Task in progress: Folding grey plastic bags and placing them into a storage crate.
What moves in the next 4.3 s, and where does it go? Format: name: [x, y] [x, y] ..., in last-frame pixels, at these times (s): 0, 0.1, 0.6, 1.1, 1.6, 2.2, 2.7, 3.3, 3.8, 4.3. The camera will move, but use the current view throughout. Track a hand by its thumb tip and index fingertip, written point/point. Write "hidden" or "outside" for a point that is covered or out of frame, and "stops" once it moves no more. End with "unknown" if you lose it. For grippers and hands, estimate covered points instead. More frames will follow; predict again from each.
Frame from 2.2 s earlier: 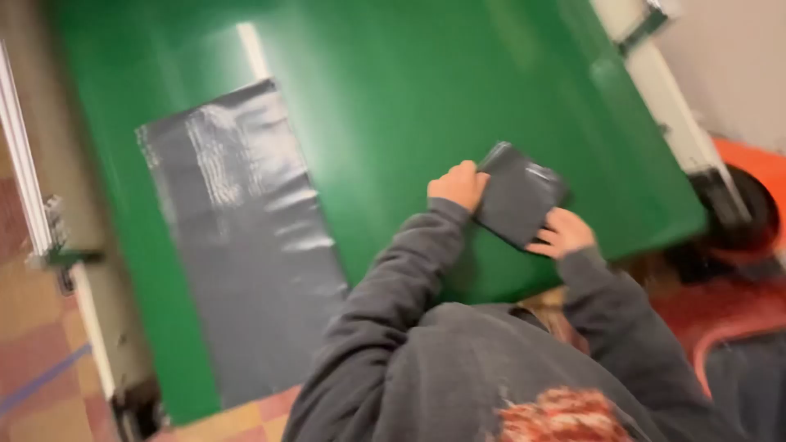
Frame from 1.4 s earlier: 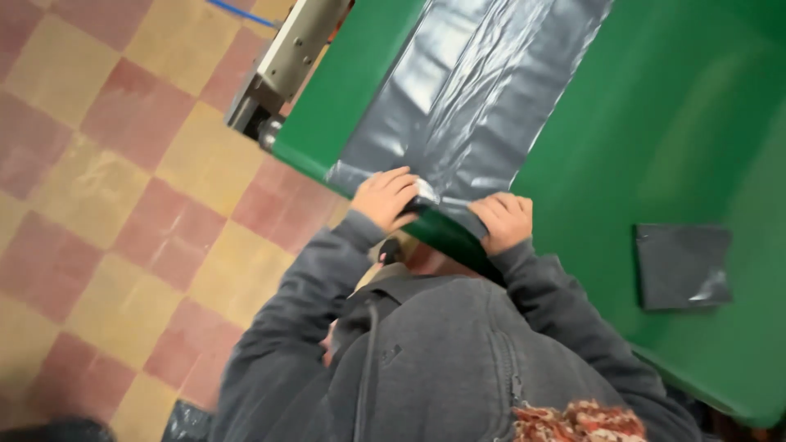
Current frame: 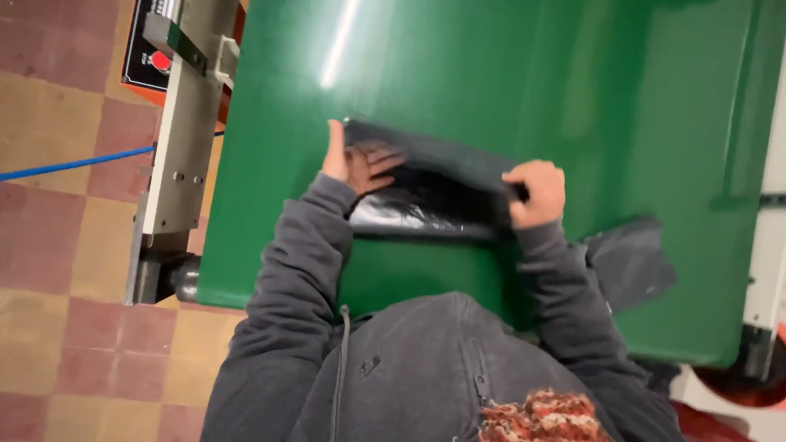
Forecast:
grey plastic bag: [430, 184] [427, 189] [440, 213] [471, 225] [469, 225] [486, 225] [648, 280] [679, 334] outside outside
left hand: [340, 123]/[391, 143] [322, 133]/[373, 149] [369, 252]/[372, 244] [428, 221]/[431, 212] [431, 178]/[436, 212] [485, 204]/[483, 187] [647, 247]/[633, 229] [671, 309]/[688, 304] outside outside
right hand: [510, 186]/[510, 179] [501, 225]/[495, 215] [448, 276]/[444, 238] [447, 276]/[447, 246] [447, 276]/[441, 252] [475, 262]/[481, 244] [671, 296]/[719, 303] [695, 330]/[780, 323] outside outside

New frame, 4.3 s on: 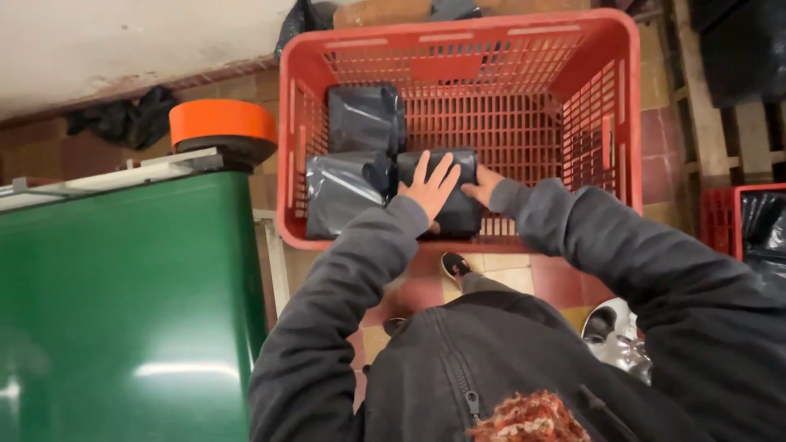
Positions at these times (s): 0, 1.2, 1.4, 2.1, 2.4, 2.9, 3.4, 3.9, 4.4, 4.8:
grey plastic bag: hidden [138, 381] [136, 377] [163, 346] [151, 352] [141, 388] [158, 388] [148, 382] [147, 370] [159, 362]
left hand: [432, 229]/[459, 168] [258, 402]/[238, 395] [254, 409]/[244, 402] [105, 415]/[112, 413] [92, 416]/[103, 418] [144, 430]/[150, 393] outside [216, 410]/[214, 406] [175, 399]/[165, 386] [162, 385]/[168, 370]
right hand: [463, 185]/[464, 159] [242, 281]/[236, 247] [246, 271]/[243, 238] [69, 293]/[109, 281] [117, 314]/[83, 303] [113, 351]/[102, 362] [191, 323]/[177, 335] [223, 392]/[193, 402] [202, 392]/[148, 398] [211, 386]/[170, 403]

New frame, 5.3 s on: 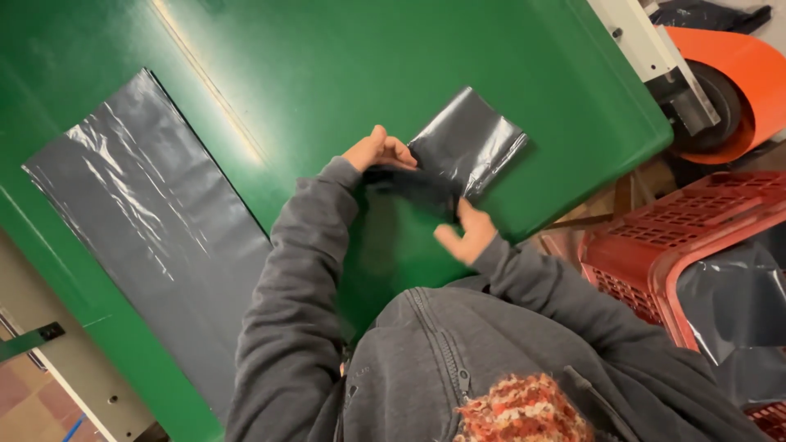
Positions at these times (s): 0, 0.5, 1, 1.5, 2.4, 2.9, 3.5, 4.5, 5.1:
grey plastic bag: [452, 153] [470, 145] [483, 136] stops
grey plastic bag: [154, 227] [154, 227] [154, 227] [154, 227] [245, 294] [221, 287] [261, 196] [254, 241] [305, 229]
left hand: [378, 125]/[406, 158] [398, 127]/[422, 154] [443, 119]/[426, 117] [330, 385]/[278, 361] [251, 413]/[244, 415] [233, 437]/[221, 430] [112, 210]/[93, 208] [227, 321]/[224, 315] [276, 246]/[244, 236]
right hand: [444, 216]/[442, 202] [478, 193]/[472, 194] [526, 155]/[522, 153] [366, 360]/[320, 333] [332, 362]/[300, 346] [339, 347]/[325, 343] [204, 142]/[187, 114] [254, 318]/[210, 301] [358, 253]/[358, 239]

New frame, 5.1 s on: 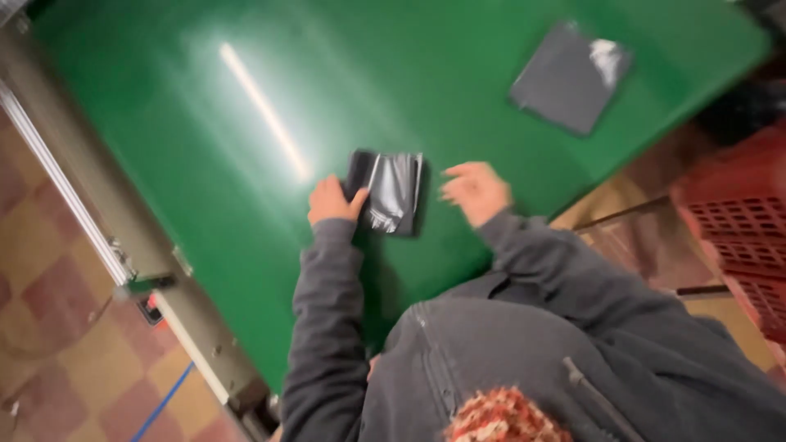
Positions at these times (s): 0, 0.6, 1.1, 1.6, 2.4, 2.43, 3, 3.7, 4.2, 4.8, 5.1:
grey plastic bag: [571, 77] [669, 164] [615, 172] [525, 121] [432, 181] [433, 181] [720, 240] outside outside hidden hidden
grey plastic bag: [386, 193] [478, 214] [439, 193] [426, 178] hidden hidden hidden hidden hidden hidden hidden
grey plastic bag: hidden hidden [574, 78] [574, 78] [574, 78] [574, 78] [574, 78] [574, 78] [574, 78] [513, 100] [496, 69]
left hand: [371, 190]/[341, 184] [462, 202]/[448, 181] [421, 196]/[400, 164] [387, 165]/[370, 148] [407, 169]/[383, 153] [408, 170]/[384, 152] [778, 220]/outside outside [555, 220]/[572, 193] [488, 140]/[481, 138] [407, 44]/[399, 52]
right hand: [455, 184]/[454, 172] [681, 186]/[703, 172] [649, 185]/[651, 163] [559, 121]/[561, 98] [459, 183]/[466, 161] [460, 183]/[468, 156] [713, 235]/[718, 188] outside [650, 139]/[710, 103] [699, 18]/[640, 53] outside

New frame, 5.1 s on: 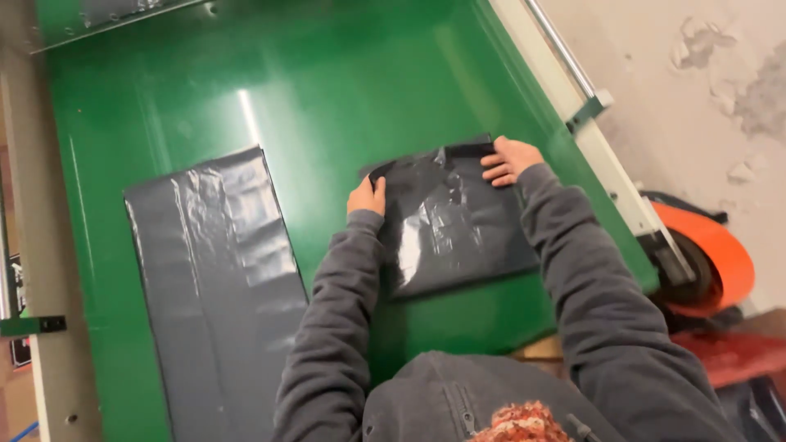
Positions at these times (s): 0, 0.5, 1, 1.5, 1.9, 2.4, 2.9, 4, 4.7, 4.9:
grey plastic bag: [452, 221] [452, 217] [447, 244] [458, 243] [484, 245] [484, 259] stops
grey plastic bag: [219, 301] [219, 301] [219, 301] [219, 301] [219, 301] [219, 301] [219, 301] [294, 289] [276, 339] [279, 339]
left hand: [382, 177]/[375, 178] [420, 204]/[414, 199] [357, 242]/[385, 235] [416, 299]/[415, 293] [449, 225]/[458, 259] [424, 276]/[405, 258] outside/[246, 430] [199, 266]/[193, 265] [173, 380]/[177, 352] [237, 410]/[221, 393]
right hand: [500, 137]/[491, 147] [467, 165]/[471, 152] [511, 254]/[501, 247] [470, 295]/[455, 269] [492, 293]/[485, 283] [519, 274]/[537, 263] outside/[290, 413] [314, 229]/[319, 205] [330, 341]/[320, 342] [319, 370]/[297, 353]

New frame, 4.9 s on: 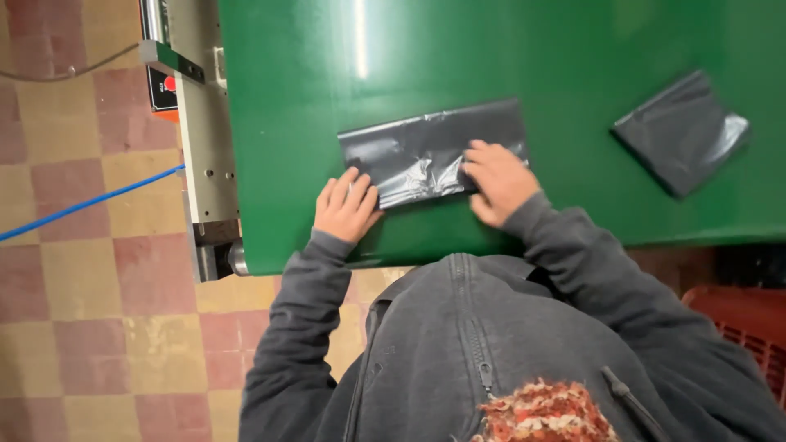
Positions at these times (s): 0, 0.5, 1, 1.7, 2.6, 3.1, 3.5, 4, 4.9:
grey plastic bag: [682, 133] [682, 133] [682, 133] [736, 258] [653, 163] [524, 155] [525, 161] [514, 165] [514, 165]
grey plastic bag: [432, 153] [447, 154] [446, 159] [511, 233] [529, 160] hidden hidden hidden hidden
grey plastic bag: hidden hidden hidden [388, 135] [388, 135] [388, 135] [388, 135] [388, 135] [380, 78]
left hand: [378, 208]/[372, 185] [400, 140]/[428, 185] [431, 145]/[415, 134] [489, 226]/[488, 203] [504, 136]/[499, 117] [475, 138]/[477, 124] [559, 164]/[548, 122] [429, 271]/[400, 215] [310, 2]/outside
right hand: [478, 193]/[466, 166] [465, 210]/[454, 192] [717, 198]/[774, 218] [750, 274]/outside [702, 172]/[722, 145] [560, 164]/[572, 139] [563, 175]/[576, 147] [463, 273]/[446, 253] [446, 6]/[455, 2]

